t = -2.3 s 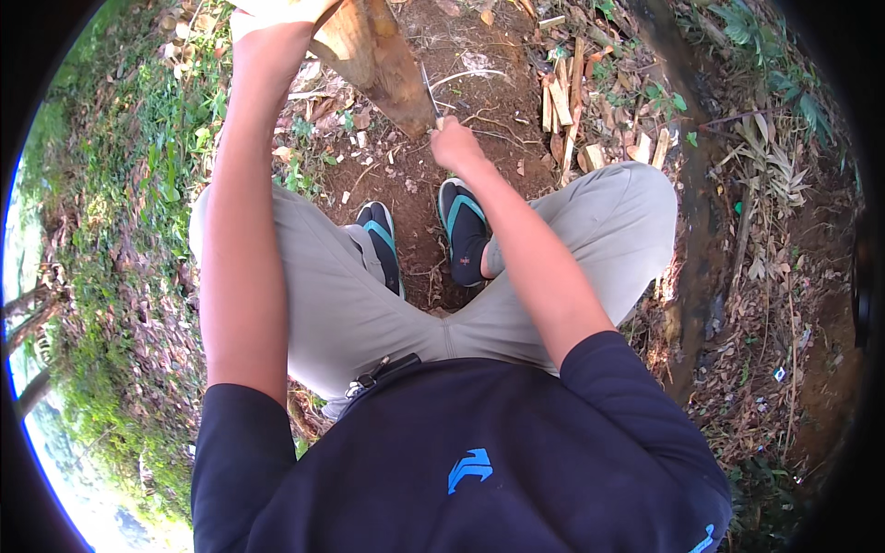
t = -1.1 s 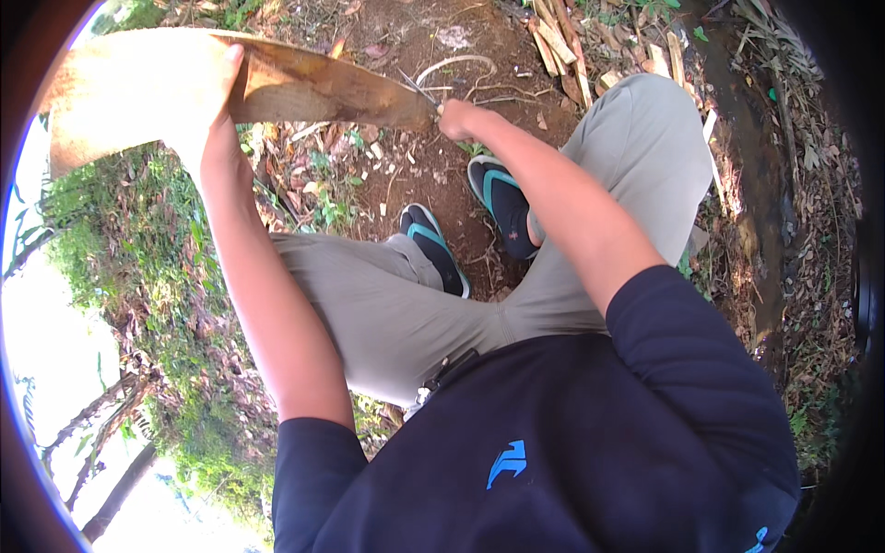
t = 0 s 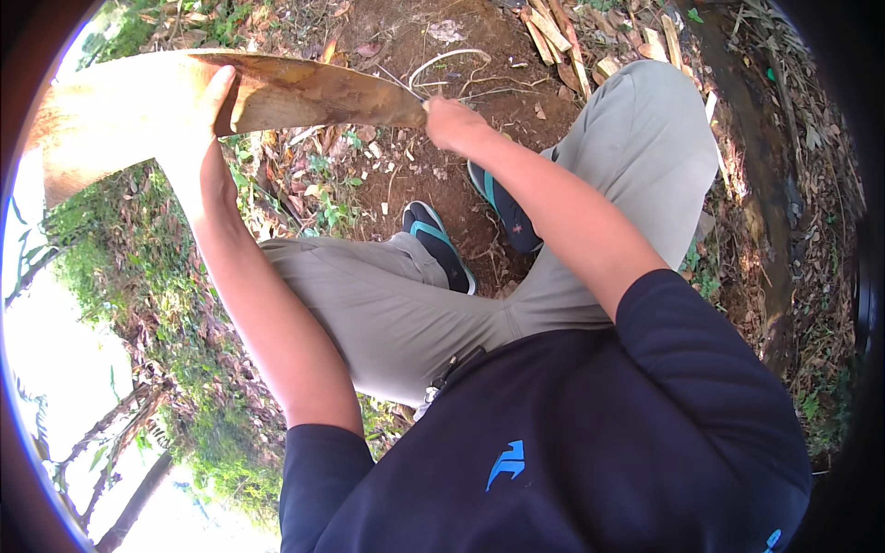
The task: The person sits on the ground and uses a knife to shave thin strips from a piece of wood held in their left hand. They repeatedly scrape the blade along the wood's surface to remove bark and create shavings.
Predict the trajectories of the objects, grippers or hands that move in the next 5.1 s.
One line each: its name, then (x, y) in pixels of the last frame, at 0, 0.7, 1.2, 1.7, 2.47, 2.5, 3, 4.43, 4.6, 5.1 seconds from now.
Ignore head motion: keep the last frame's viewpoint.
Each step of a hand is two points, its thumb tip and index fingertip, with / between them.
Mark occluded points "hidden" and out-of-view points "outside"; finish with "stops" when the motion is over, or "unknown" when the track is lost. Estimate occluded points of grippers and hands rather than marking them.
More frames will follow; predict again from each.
notched wooden plank: (235, 94) (245, 93) (241, 88) (241, 85) (237, 97) (239, 96) (222, 108) stops
curved knife with wooden handle: (411, 93) (430, 98) (434, 99) (431, 100) (407, 92) (409, 86) (478, 86) (454, 86) (435, 92) (495, 64)
left hand: (225, 79)/(197, 77) (244, 76)/(210, 67) (239, 78)/(209, 69) (243, 83)/(221, 82) (218, 122)/(224, 115) (218, 121)/(223, 115) (185, 123)/(185, 121) (166, 85)/(157, 83) (173, 85)/(163, 83) (174, 92)/(164, 88)
right hand: (438, 118)/(437, 117) (454, 129)/(460, 130) (455, 116)/(456, 111) (438, 124)/(451, 127) (418, 96)/(435, 95) (418, 83)/(437, 82) (478, 91)/(471, 105) (467, 112)/(474, 98) (472, 107)/(471, 95) (482, 105)/(488, 93)

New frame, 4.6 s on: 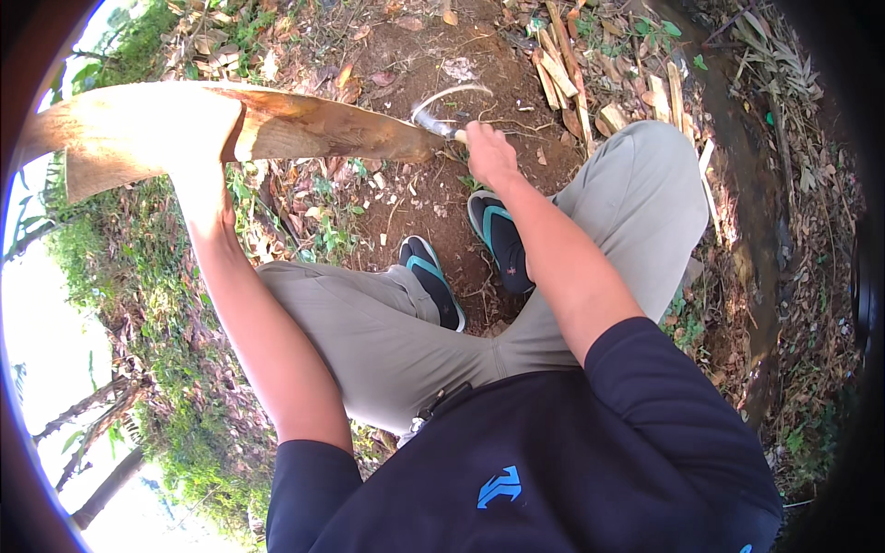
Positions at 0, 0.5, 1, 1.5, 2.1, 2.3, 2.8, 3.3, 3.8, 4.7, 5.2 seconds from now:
notched wooden plank: (242, 122) (242, 122) (241, 123) (218, 146) (188, 153) (195, 146) (201, 150) (205, 153) (208, 144) (210, 143) (213, 134)
curved knife with wooden handle: (442, 130) (503, 107) (454, 122) (527, 86) (433, 145) (433, 142) (493, 96) (442, 137) (446, 141) (437, 145) (444, 140)
left hand: (193, 93)/(183, 87) (194, 101)/(184, 92) (208, 121)/(196, 111) (227, 146)/(221, 133) (237, 146)/(224, 136) (231, 142)/(220, 136) (232, 149)/(222, 140) (234, 151)/(220, 146) (237, 141)/(223, 137) stops
right hand: (476, 148)/(476, 135) (486, 147)/(493, 135) (471, 129)/(480, 143) (503, 109)/(513, 111) (456, 156)/(459, 161) (451, 150)/(450, 163) (487, 118)/(480, 128) (457, 142)/(452, 154) (458, 159)/(462, 163) (457, 147)/(447, 162) (461, 147)/(459, 154)

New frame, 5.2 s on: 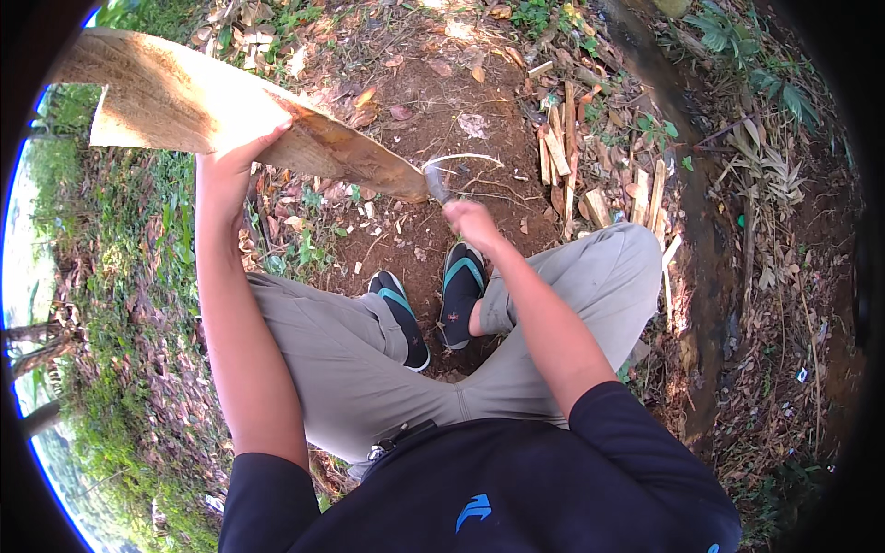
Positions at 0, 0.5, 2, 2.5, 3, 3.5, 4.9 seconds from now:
notched wooden plank: (252, 113) (246, 124) (244, 132) (247, 131) (249, 128) (217, 114) (228, 110)
curved knife with wooden handle: (440, 191) (431, 192) (425, 193) (459, 175) (429, 188) (473, 172) (586, 133)
right hand: (453, 201)/(449, 207) (449, 199)/(435, 211) (449, 200)/(443, 211) (470, 179)/(454, 190) (445, 198)/(435, 214) (471, 187)/(462, 197) (584, 143)/(591, 152)

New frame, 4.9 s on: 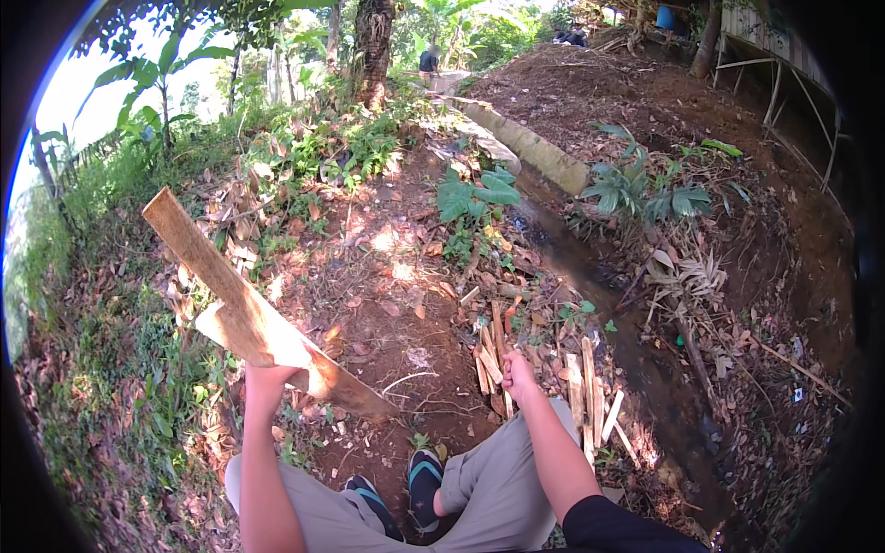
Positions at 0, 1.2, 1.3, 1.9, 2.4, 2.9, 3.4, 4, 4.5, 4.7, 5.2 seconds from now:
curved knife with wooden handle: (506, 347) (498, 350) (497, 350) (495, 351) (560, 309) (835, 245) (841, 305) (521, 349) (428, 413) (412, 406) (391, 411)
left hand: (297, 360)/(286, 345) (299, 361)/(289, 348) (298, 360)/(289, 347) (298, 358)/(287, 346) (295, 357)/(282, 343) (301, 358)/(294, 347) (297, 357)/(289, 351) (305, 356)/(293, 343) (289, 352)/(274, 342) (284, 355)/(269, 340) (270, 351)/(256, 336)
right hand: (506, 355)/(512, 360) (496, 355)/(503, 361) (495, 355)/(503, 361) (494, 356)/(501, 360) (540, 323)/(542, 336) (846, 278)/(839, 256) unknown

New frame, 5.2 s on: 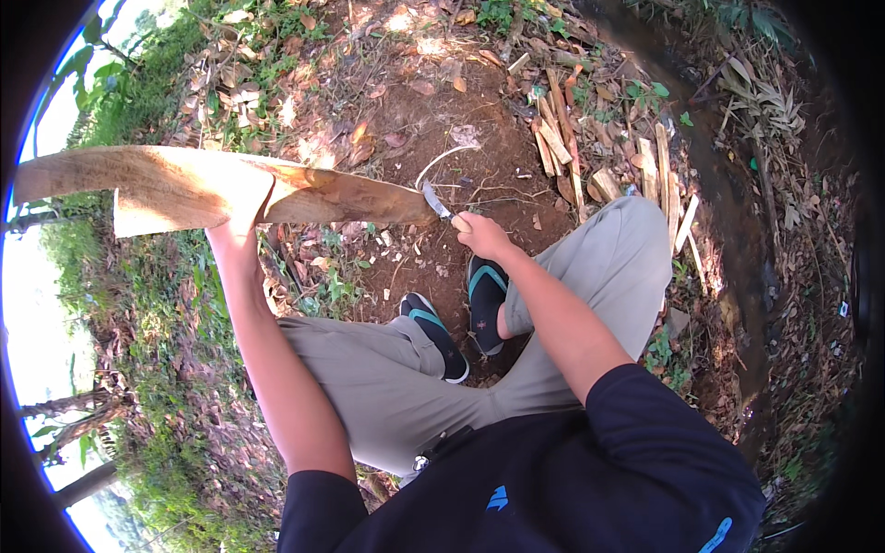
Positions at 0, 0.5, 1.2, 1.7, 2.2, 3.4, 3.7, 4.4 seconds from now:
curved knife with wooden handle: (440, 207) (519, 181) (477, 170) (434, 201) (437, 206) (504, 177) (433, 199) (505, 172)
right hand: (460, 236)/(462, 223) (487, 201)/(498, 200) (469, 189)/(479, 193) (458, 234)/(461, 222) (446, 214)/(450, 223) (473, 206)/(484, 203) (448, 239)/(451, 229) (484, 210)/(492, 202)

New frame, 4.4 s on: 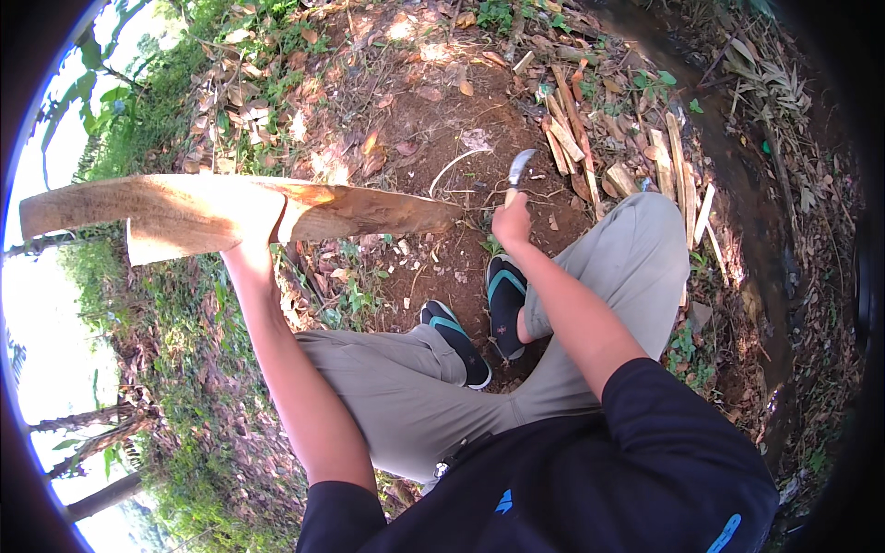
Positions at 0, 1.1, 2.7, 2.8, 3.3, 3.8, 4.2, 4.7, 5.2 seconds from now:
curved knife with wooden handle: (514, 176) (446, 212) (454, 215) (460, 202) (450, 211) (509, 173) (457, 210) (447, 212) (509, 180)
left hand: (255, 213)/(240, 198) (256, 210)/(237, 197) (261, 217)/(239, 204) (267, 216)/(241, 205) (275, 215)/(252, 202) (283, 210)/(263, 195) (283, 207)/(265, 194) (270, 215)/(252, 204) (270, 212)/(250, 200)
right hand: (496, 215)/(504, 206) (460, 247)/(458, 238) (471, 249)/(470, 237) (465, 234)/(469, 223) (483, 241)/(479, 230) (489, 202)/(496, 198) (484, 238)/(480, 229) (479, 240)/(476, 230) (504, 210)/(510, 205)

